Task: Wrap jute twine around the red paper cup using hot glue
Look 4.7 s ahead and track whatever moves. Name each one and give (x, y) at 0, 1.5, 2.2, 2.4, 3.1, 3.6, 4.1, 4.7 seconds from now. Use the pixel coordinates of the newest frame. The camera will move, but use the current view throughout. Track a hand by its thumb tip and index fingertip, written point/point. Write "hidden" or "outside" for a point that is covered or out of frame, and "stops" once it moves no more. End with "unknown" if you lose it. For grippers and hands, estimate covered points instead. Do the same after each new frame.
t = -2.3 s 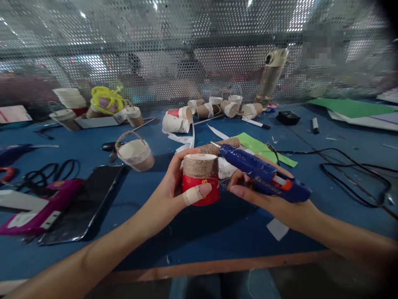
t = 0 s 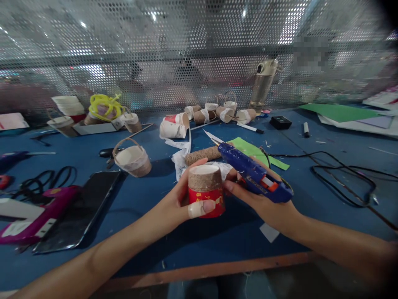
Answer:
red paper cup wrapped with twine: (205, 190) (189, 177) (192, 177) (192, 178) stops
blue hot glue gun: (254, 172) (263, 193) (266, 203) (265, 206) (265, 206) (263, 200) (263, 198) (264, 205)
left hand: (216, 202)/(208, 159) (191, 183)/(187, 152) (202, 188)/(188, 155) (203, 187)/(188, 156) (205, 190)/(192, 156) (202, 185)/(194, 160) (200, 184)/(191, 159) (204, 183)/(195, 160)
right hand: (225, 184)/(238, 180) (241, 195)/(256, 201) (248, 202)/(266, 202) (249, 204)/(267, 204) (250, 206)/(269, 206) (248, 201)/(266, 203) (248, 201)/(264, 203) (249, 205)/(269, 205)

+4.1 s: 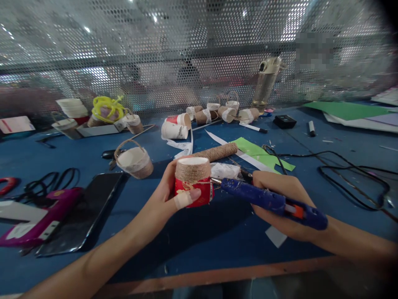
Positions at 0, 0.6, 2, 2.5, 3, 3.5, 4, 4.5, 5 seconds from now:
red paper cup wrapped with twine: (193, 181) (193, 182) (196, 182) (196, 182) (204, 188) (200, 187) (200, 189) (204, 193) (208, 195)
blue hot glue gun: (269, 200) (270, 208) (266, 206) (275, 190) (263, 185) (271, 191) (270, 176) (261, 172) (260, 172)
left hand: (203, 186)/(194, 160) (207, 185)/(197, 161) (204, 186)/(196, 161) (204, 187)/(197, 161) (215, 194)/(202, 165) (217, 193)/(200, 164) (215, 194)/(198, 168) (216, 195)/(202, 171) (219, 197)/(204, 173)
right hand: (253, 203)/(271, 206) (254, 208)/(276, 209) (250, 210)/(270, 208) (253, 192)/(265, 198) (234, 211)/(239, 193) (236, 196)/(246, 188) (232, 195)/(252, 196) (229, 191)/(246, 192) (229, 192)/(245, 195)

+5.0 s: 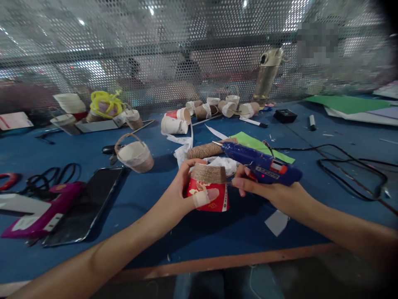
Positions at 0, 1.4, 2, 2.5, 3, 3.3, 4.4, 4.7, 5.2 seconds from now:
red paper cup wrapped with twine: (208, 187) (213, 188) (211, 199) (202, 184) (198, 178) (197, 177) (193, 174) stops
blue hot glue gun: (260, 164) (256, 171) (265, 158) (280, 167) (298, 179) (283, 195) (276, 198) (277, 195) (275, 191)
spool of jute twine: (207, 150) (207, 150) (207, 150) (220, 145) (233, 139) stops
left hand: (219, 188)/(204, 166) (223, 201)/(214, 166) (209, 217)/(217, 170) (202, 192)/(209, 161) (205, 193)/(206, 161) (204, 189)/(205, 159) (206, 186)/(195, 153) (206, 184)/(195, 151) (204, 183)/(195, 154)
right hand: (228, 184)/(245, 186) (231, 184)/(243, 178) (236, 170)/(245, 165) unknown

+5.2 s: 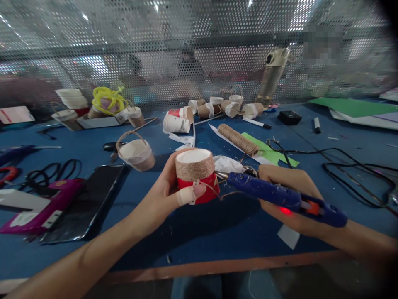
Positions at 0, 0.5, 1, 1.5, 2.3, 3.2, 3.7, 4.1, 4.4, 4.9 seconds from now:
red paper cup wrapped with twine: (196, 176) (197, 176) (197, 176) (196, 178) (204, 180) (206, 180) (204, 179) (203, 182) (204, 183) (207, 186)
blue hot glue gun: (280, 194) (281, 196) (280, 193) (279, 188) (278, 175) (277, 180) (283, 172) (287, 173) (282, 170) (278, 171)
left hand: (207, 184)/(198, 154) (209, 187)/(203, 151) (206, 185)/(204, 155) (201, 183)/(205, 158) (217, 190)/(210, 160) (223, 189)/(207, 160) (223, 186)/(202, 157) (221, 185)/(203, 160) (221, 183)/(204, 161) (220, 188)/(208, 164)
right hand: (256, 195)/(278, 201) (257, 196)/(276, 202) (257, 196)/(276, 201) (258, 192)/(273, 201) (245, 189)/(259, 189) (240, 194)/(250, 187) (243, 181)/(259, 181) (245, 182)/(260, 182) (243, 181)/(258, 182) (237, 187)/(256, 186)

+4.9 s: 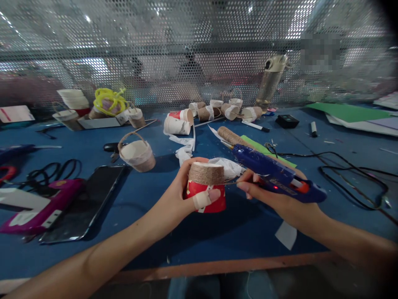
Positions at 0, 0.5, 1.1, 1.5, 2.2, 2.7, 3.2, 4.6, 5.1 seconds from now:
red paper cup wrapped with twine: (206, 187) (210, 190) (212, 192) (212, 192) (215, 190) (211, 192) (210, 188) (210, 185) (211, 189)
blue hot glue gun: (275, 173) (272, 173) (268, 174) (266, 174) (266, 176) (256, 190) (258, 177) (265, 173) (267, 176)
left hand: (220, 190)/(208, 166) (220, 197)/(212, 166) (220, 203)/(214, 167) (221, 204)/(215, 166) (223, 204)/(214, 168) (232, 207)/(217, 167) (228, 201)/(212, 168) (224, 199)/(211, 164) (222, 202)/(218, 171)
right hand: (237, 188)/(254, 187) (234, 191)/(253, 189) (234, 189)/(247, 188) (235, 193)/(251, 185) (237, 190)/(248, 184) (233, 197)/(246, 193) (230, 196)/(246, 188) (230, 192)/(247, 189) (236, 192)/(247, 187)

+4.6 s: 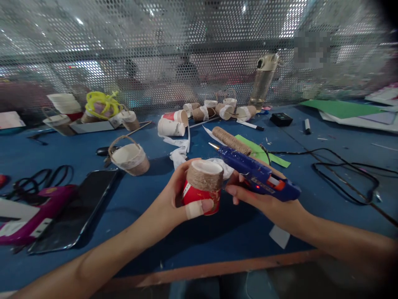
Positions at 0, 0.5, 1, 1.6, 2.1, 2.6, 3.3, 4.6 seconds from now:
red paper cup wrapped with twine: (203, 188) (204, 191) (189, 176) (190, 177) (192, 176) (188, 175) (190, 177) (189, 182)
blue hot glue gun: (256, 174) (259, 177) (279, 198) (273, 205) (271, 213) (272, 203) (272, 212) (278, 214)
left hand: (216, 201)/(204, 165) (214, 204)/(211, 172) (196, 186)/(192, 155) (202, 190)/(189, 150) (204, 191)/(188, 151) (198, 190)/(185, 149) (199, 193)/(189, 151) (188, 196)/(189, 149)
right hand: (222, 194)/(239, 190) (228, 193)/(239, 188) (244, 197)/(264, 205) (246, 206)/(265, 209) (249, 198)/(265, 209) (248, 201)/(265, 206) (251, 207)/(266, 209) (249, 204)/(270, 213)

